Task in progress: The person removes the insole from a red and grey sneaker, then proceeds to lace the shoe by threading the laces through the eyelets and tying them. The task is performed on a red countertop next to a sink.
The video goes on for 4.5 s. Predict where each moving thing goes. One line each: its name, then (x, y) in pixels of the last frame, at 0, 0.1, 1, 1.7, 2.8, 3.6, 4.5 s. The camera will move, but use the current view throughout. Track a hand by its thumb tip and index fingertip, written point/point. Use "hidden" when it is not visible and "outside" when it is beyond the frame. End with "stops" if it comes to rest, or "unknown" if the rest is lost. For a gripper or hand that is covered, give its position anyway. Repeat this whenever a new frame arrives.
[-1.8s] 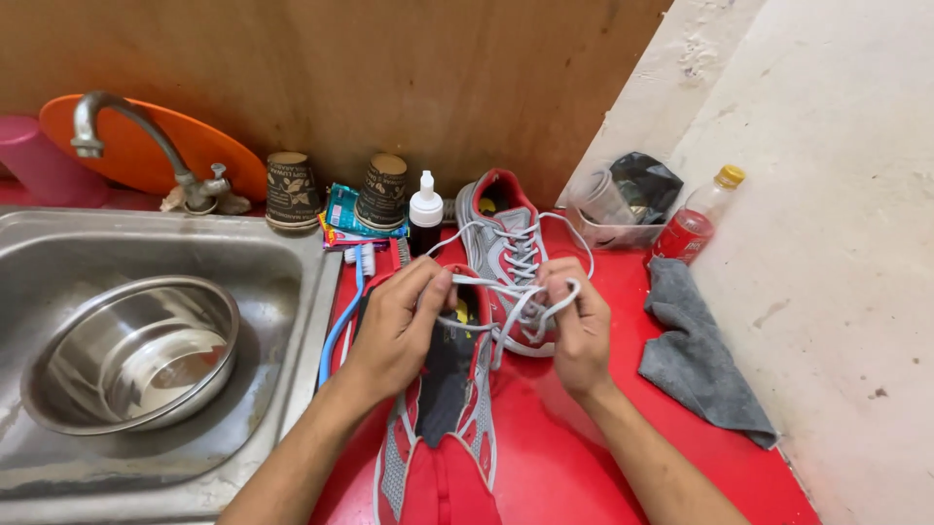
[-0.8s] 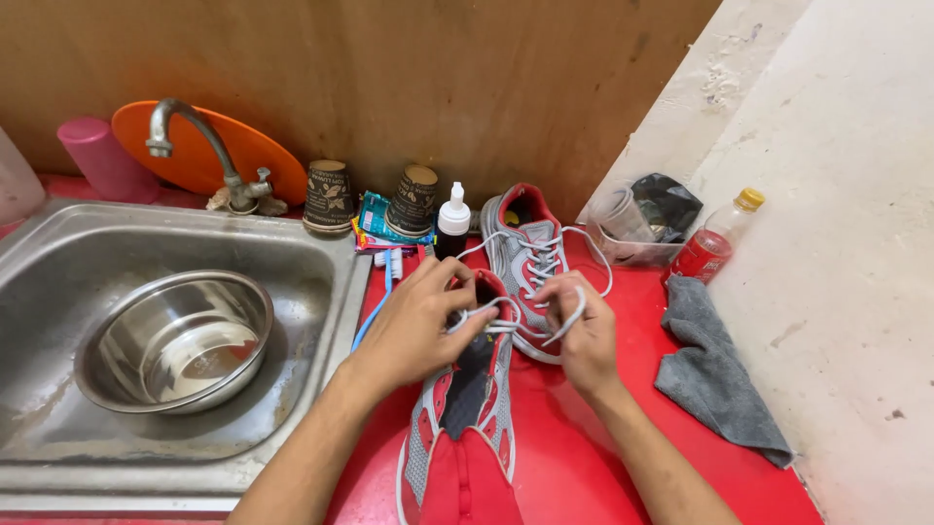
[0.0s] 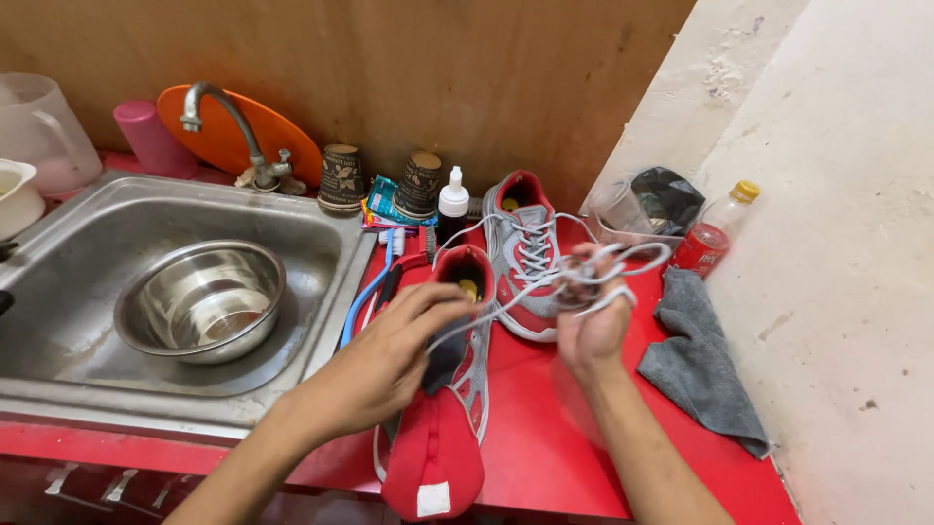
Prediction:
red and grey sneaker: (442, 376) (442, 370) (439, 365) (440, 370) (439, 356) stops
light grey shoelace: (569, 280) (612, 284) (522, 337) (525, 337) (538, 265) (526, 273) (493, 289)
left hand: (415, 348)/(478, 310) (371, 398)/(446, 386) (419, 356)/(392, 357) (498, 363)/(486, 346) (414, 199)/(421, 189) (419, 203)/(401, 224) (434, 213)/(421, 223)
right hand: (601, 251)/(578, 251) (667, 244)/(638, 282) (492, 307)/(485, 349) (506, 294)/(477, 304) (638, 239)/(614, 271) (596, 240)/(581, 262) (494, 274)/(495, 291)

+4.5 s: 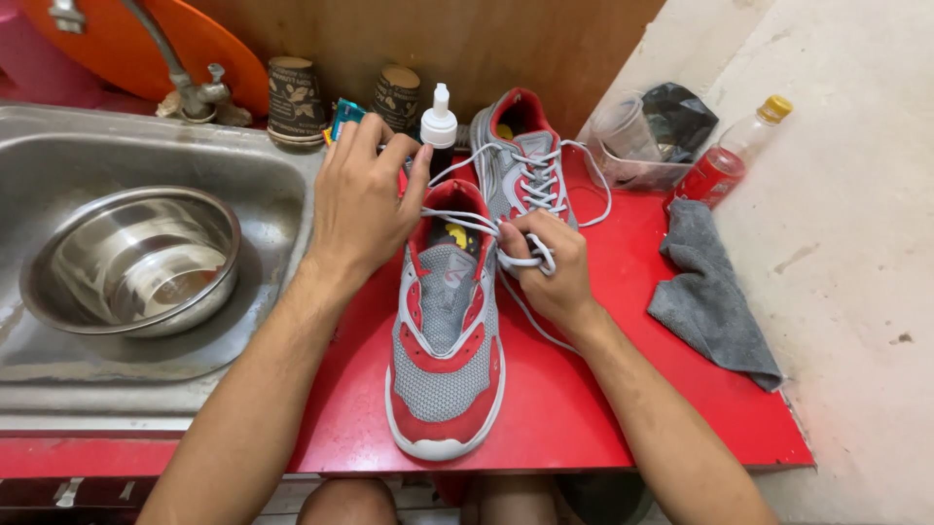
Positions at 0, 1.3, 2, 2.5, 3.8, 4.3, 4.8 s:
light grey shoelace: (504, 241) (494, 245) (518, 233) (528, 233) (499, 197) (533, 210) (521, 241)
left hand: (428, 148)/(411, 161) (454, 184)/(432, 225) (477, 208)/(456, 237) (478, 213)/(457, 236) (348, 93)/(383, 143) (486, 208)/(480, 173) (504, 251)/(507, 240)
right hand: (503, 222)/(503, 242) (484, 243)/(478, 248) (517, 217)/(515, 241) (530, 211)/(523, 245) (541, 228)/(588, 253) (727, 171)/(700, 206) (533, 240)/(526, 214)

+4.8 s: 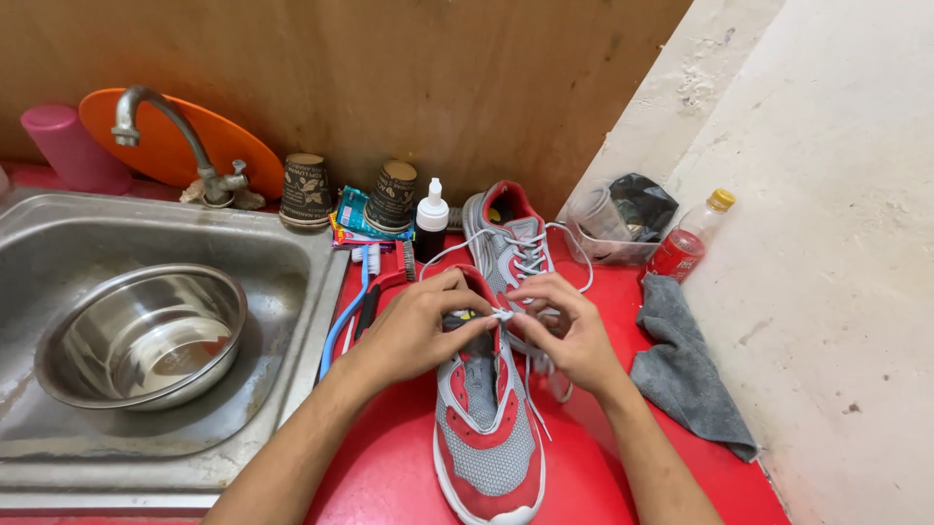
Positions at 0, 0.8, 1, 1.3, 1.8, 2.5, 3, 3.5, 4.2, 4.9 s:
light grey shoelace: (505, 316) (504, 316) (500, 316) (499, 320) (500, 316) (503, 318) (506, 280) (492, 285) (537, 329) (495, 312)
left hand: (489, 326)/(492, 317) (496, 316)/(504, 306) (496, 317)/(499, 303) (496, 325)/(497, 314) (489, 313)/(483, 311) (491, 335)/(486, 323) (461, 273)/(440, 300) (324, 218)/(358, 250) (520, 372)/(518, 324) (472, 277)/(456, 272)
right hand: (516, 315)/(509, 292) (510, 312)/(505, 303) (501, 324)/(504, 308) (503, 320)/(508, 313) (505, 320)/(509, 313) (518, 313)/(522, 308) (619, 274)/(633, 269) (651, 276)/(656, 264) (548, 289)/(540, 300) (562, 279)/(547, 318)

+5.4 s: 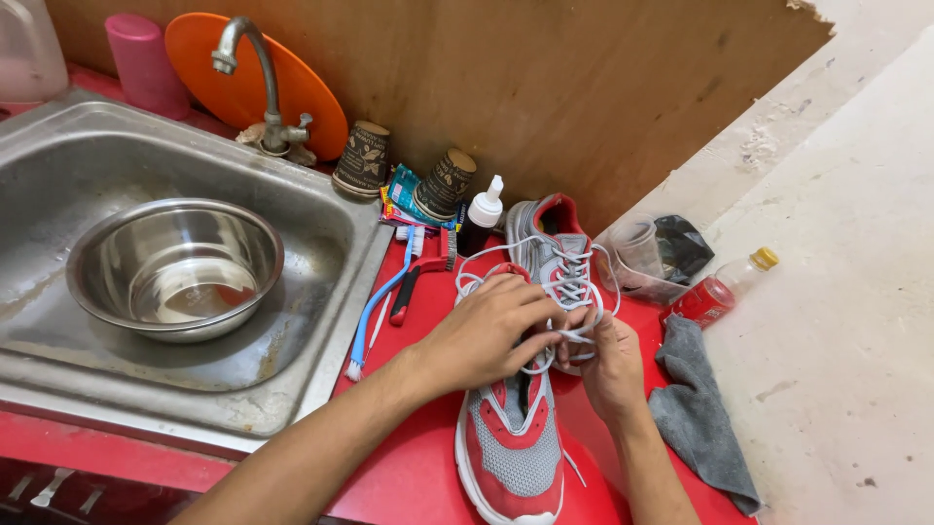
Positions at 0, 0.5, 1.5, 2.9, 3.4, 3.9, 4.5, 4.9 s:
red and grey sneaker: (508, 401) (508, 401) (515, 398) (515, 333) (495, 331) (480, 328) stops
light grey shoelace: (562, 335) (537, 266) (549, 355) (533, 366) (470, 473) (455, 476) (445, 475) (442, 472)
left hand: (558, 339)/(564, 323) (502, 255)/(498, 263) (540, 363)/(527, 345) (557, 320)/(562, 314) (526, 335)/(535, 327) (493, 349)/(497, 340) (492, 353)/(500, 346) (495, 355)/(497, 349)
right hand: (607, 313)/(568, 336) (697, 297)/(680, 329) (577, 313)/(566, 303) (543, 350)/(539, 345) (523, 366)/(527, 357) (519, 363)/(524, 354) (518, 370)/(524, 365) (510, 363)/(513, 355)

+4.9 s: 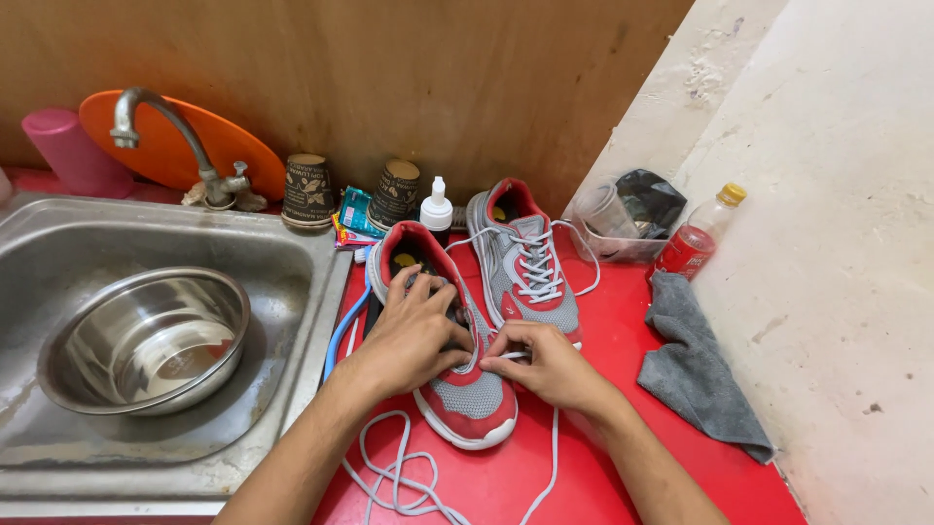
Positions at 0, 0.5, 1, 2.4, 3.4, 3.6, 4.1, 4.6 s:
light grey shoelace: (430, 489) (430, 493) (426, 487) (446, 503) (415, 449) (414, 442) (409, 450) (416, 460)
left hand: (468, 358)/(469, 351) (460, 348)/(452, 343) (450, 319)/(447, 294) (444, 391)/(439, 387) (452, 396)/(449, 362) (455, 396)/(450, 362) (443, 382)/(438, 371) (446, 388)/(441, 371)
right hand: (480, 364)/(483, 355) (487, 354)/(471, 348) (472, 359)/(471, 353) (468, 370)/(459, 371) (458, 371)/(448, 370) (460, 370)/(451, 373) (462, 372)/(446, 374) (458, 363)/(461, 383)

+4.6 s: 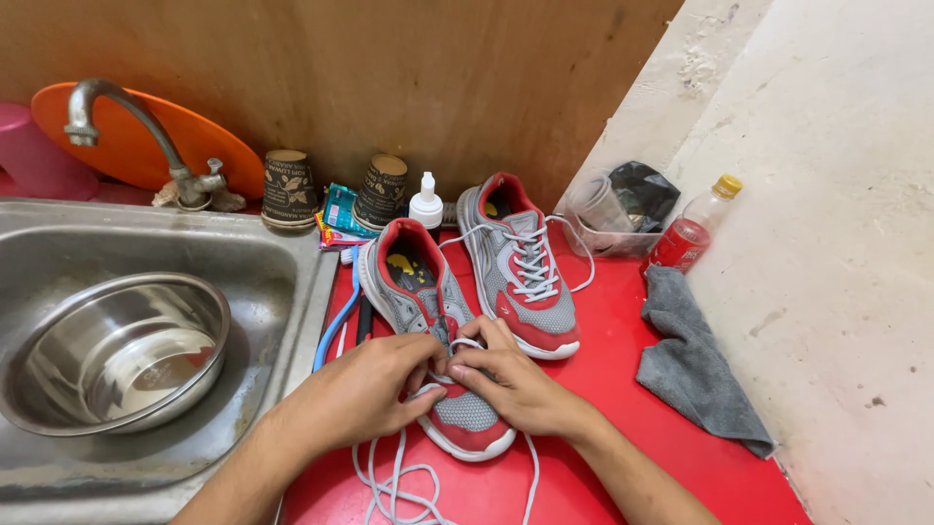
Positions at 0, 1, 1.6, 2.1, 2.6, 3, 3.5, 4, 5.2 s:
red and grey sneaker: (436, 335) (439, 344) (428, 346) (431, 348) (425, 353) stops
left hand: (441, 397)/(436, 379) (457, 387)/(431, 378) (448, 354)/(445, 352) (447, 338)/(448, 330) (454, 345)/(457, 332) (452, 347)/(458, 335) (448, 343)/(457, 334) (450, 346)/(460, 313) (459, 359)/(464, 347)
right hand: (453, 370)/(456, 391) (471, 335)/(468, 345) (448, 367)/(451, 350) (454, 353)/(456, 350) (447, 359)/(447, 361) (450, 356)/(452, 365) (449, 356)/(450, 367) (446, 358)/(444, 359) (454, 358)/(453, 375)

